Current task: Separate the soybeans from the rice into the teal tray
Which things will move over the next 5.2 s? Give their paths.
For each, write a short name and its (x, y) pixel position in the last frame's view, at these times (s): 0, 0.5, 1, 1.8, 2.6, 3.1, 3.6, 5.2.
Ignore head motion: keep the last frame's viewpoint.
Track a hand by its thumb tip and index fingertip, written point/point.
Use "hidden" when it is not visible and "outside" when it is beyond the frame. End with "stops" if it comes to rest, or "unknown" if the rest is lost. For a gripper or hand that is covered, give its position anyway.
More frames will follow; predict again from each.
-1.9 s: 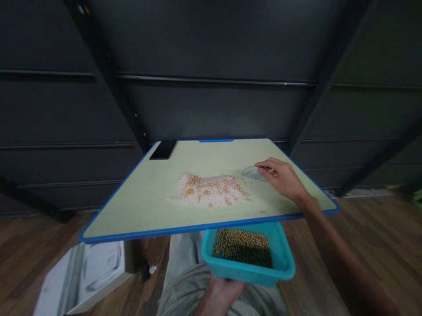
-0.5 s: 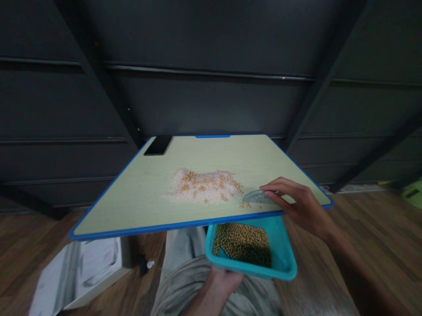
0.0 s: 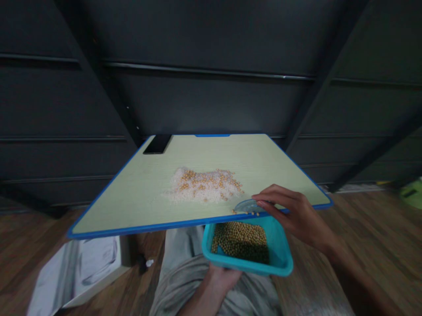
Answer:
teal plastic tray: (247, 246) (238, 243) (218, 246) hidden hidden (219, 243) (219, 243) hidden
clear plastic protractor: (249, 206) (235, 205) (228, 175) (210, 191) (207, 202) (210, 200) (209, 199) (207, 206)
left hand: (231, 239)/(229, 223) (220, 239)/(219, 221) (202, 238)/(198, 221) unknown
right hand: (261, 205)/(251, 201) (247, 202)/(237, 199) (240, 173)/(232, 169) (218, 186)/(209, 186) (215, 196)/(205, 197) (217, 194)/(210, 195) (217, 193)/(210, 195) (216, 200)/(208, 202)

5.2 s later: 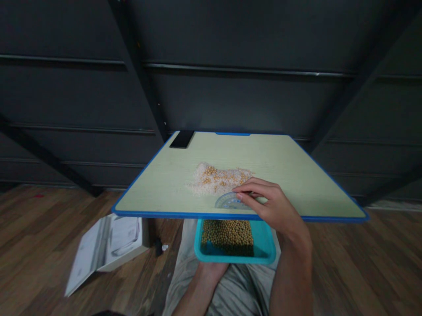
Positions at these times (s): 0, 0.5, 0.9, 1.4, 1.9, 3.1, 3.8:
clear plastic protractor: (230, 201) (230, 201) (230, 190) (230, 178) (229, 180) (229, 194) (231, 199)
right hand: (239, 196)/(231, 197) (238, 197)/(230, 195) (238, 188)/(232, 187) (242, 179)/(235, 177) (238, 180)/(229, 177) (238, 189)/(231, 188) (240, 192)/(234, 193)

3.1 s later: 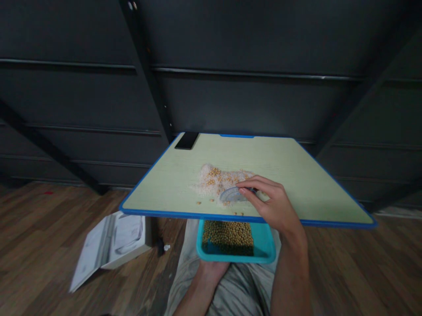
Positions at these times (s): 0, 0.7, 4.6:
clear plastic protractor: (233, 195) (234, 200) (229, 203)
right hand: (242, 190)/(235, 189) (244, 194)/(238, 195) (238, 196)/(232, 198)

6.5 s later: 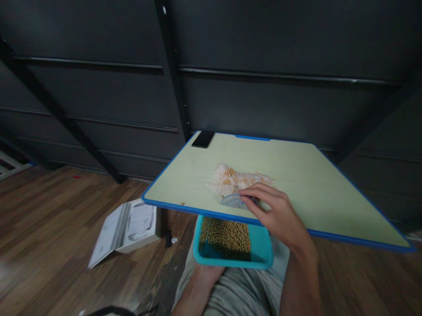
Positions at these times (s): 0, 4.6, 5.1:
teal plastic tray: (233, 241) (244, 244) (244, 245)
clear plastic protractor: (236, 201) (276, 190) (276, 189)
left hand: (217, 226)/(221, 214) (230, 231)/(224, 233) (230, 230)/(223, 231)
right hand: (245, 199)/(236, 198) (278, 187)/(277, 185) (283, 187)/(281, 181)

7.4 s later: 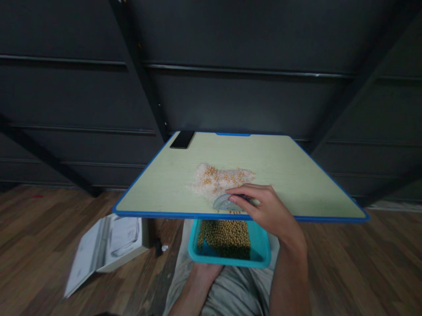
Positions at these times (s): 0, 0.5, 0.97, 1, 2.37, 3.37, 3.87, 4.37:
clear plastic protractor: (227, 202) (223, 204) (234, 198) (235, 196) (240, 205) (283, 180) (274, 182) (258, 177)
right hand: (232, 199)/(223, 197) (229, 200)/(219, 197) (241, 195)/(233, 191) (243, 194)/(235, 190) (246, 201)/(238, 198) (288, 174)/(289, 169) (278, 176)/(278, 173) (261, 171)/(262, 167)

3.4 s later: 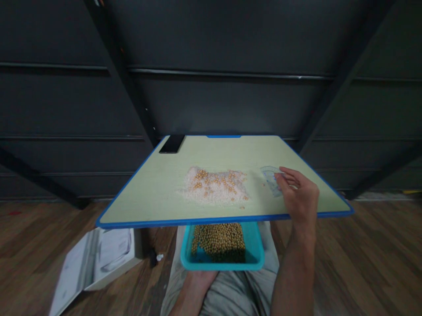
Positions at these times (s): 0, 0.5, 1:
clear plastic protractor: (273, 180) (265, 182) (249, 178)
right hand: (277, 174)/(278, 169) (268, 176)/(268, 173) (252, 172)/(253, 168)

